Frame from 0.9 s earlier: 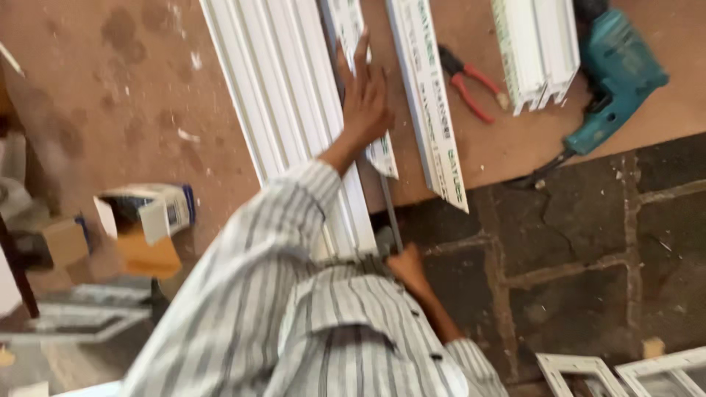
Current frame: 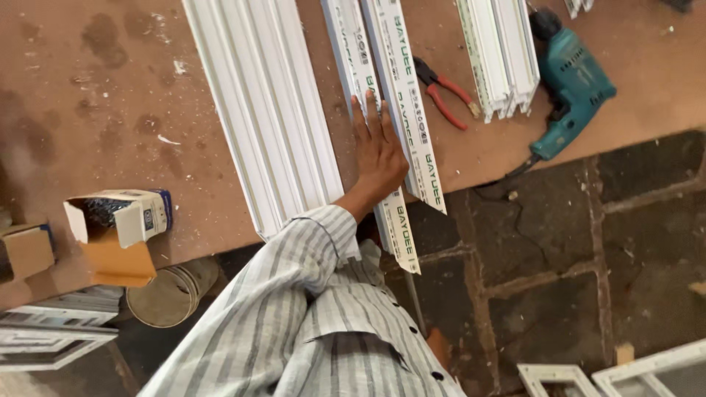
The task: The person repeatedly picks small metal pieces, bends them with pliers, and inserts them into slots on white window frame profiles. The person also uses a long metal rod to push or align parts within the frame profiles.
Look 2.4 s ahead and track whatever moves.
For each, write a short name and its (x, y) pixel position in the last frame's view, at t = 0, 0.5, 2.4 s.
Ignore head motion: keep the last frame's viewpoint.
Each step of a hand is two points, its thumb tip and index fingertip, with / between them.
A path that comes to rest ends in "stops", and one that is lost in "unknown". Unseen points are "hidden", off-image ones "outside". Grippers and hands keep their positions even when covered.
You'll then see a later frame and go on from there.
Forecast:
white window frame profile with green lettering: (372, 130) (366, 110) hidden
long metal rod: (416, 302) hidden (407, 275)
right hand: (414, 324)/(420, 324) (387, 270)/(395, 268) (398, 279)/(409, 270)

